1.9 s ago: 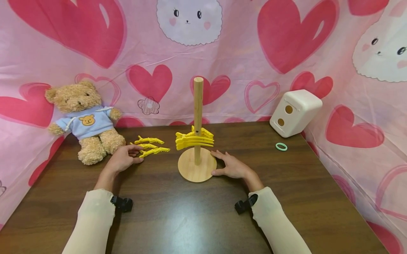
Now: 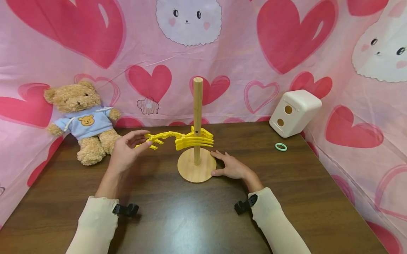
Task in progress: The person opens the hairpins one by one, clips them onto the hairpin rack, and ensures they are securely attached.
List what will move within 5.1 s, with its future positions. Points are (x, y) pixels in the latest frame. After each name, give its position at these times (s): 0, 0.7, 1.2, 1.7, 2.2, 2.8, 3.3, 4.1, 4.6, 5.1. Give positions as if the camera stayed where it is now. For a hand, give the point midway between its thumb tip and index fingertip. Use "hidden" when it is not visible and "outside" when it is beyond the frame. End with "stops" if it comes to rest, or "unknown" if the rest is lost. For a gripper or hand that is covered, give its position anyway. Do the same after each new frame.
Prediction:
yellow hair clip: (165, 135) (165, 127) (172, 130) (178, 129) (185, 130) (191, 130) (193, 132) stops
left hand: (148, 137) (147, 130) (153, 130) (159, 131) (168, 133) (177, 134) (180, 133) (180, 133) (179, 133) (168, 133)

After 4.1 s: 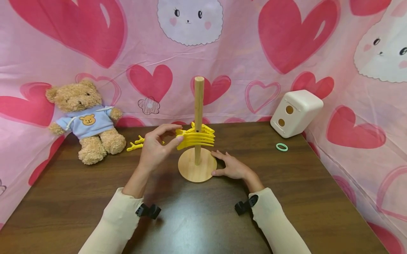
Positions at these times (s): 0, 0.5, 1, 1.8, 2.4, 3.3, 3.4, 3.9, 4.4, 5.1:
yellow hair clip: (137, 147) (137, 147) (137, 147) (137, 147) (137, 147) (144, 146) (146, 146) (148, 146) (148, 148) (152, 144)
left hand: (181, 133) (180, 133) (168, 132) (146, 131) (135, 137) (133, 146) (133, 146) (136, 153) (136, 156) (137, 147)

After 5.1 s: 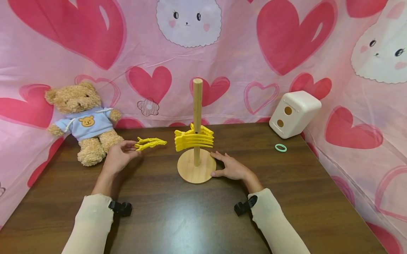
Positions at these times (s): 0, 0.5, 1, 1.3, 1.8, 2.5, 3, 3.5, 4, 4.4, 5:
yellow hair clip: (151, 145) (156, 137) (159, 134) (159, 129) (159, 122) (176, 125) (186, 128) (190, 128) (192, 130) stops
left hand: (137, 149) (140, 139) (142, 137) (142, 134) (143, 129) (159, 131) (171, 131) (175, 131) (178, 131) stops

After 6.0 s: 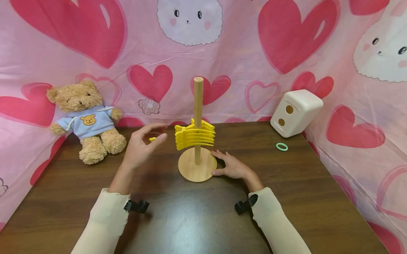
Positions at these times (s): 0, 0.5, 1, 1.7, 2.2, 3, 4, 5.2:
yellow hair clip: (153, 139) (153, 139) (153, 139) (152, 139) (154, 138) (154, 138) (155, 136) (161, 123)
left hand: (164, 131) (150, 129) (142, 129) (140, 134) (140, 139) (143, 142) (142, 134) (140, 122)

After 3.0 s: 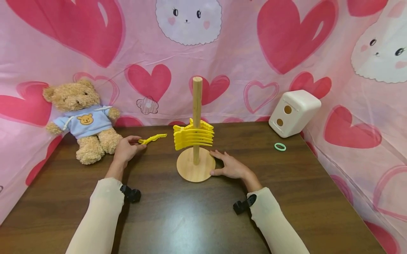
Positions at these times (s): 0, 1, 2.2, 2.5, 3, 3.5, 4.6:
yellow hair clip: (153, 138) (154, 136) (158, 123) (156, 118) (161, 114) (179, 119) (193, 123)
left hand: (141, 142) (140, 134) (139, 121) (137, 119) (143, 116) (160, 120) (176, 123)

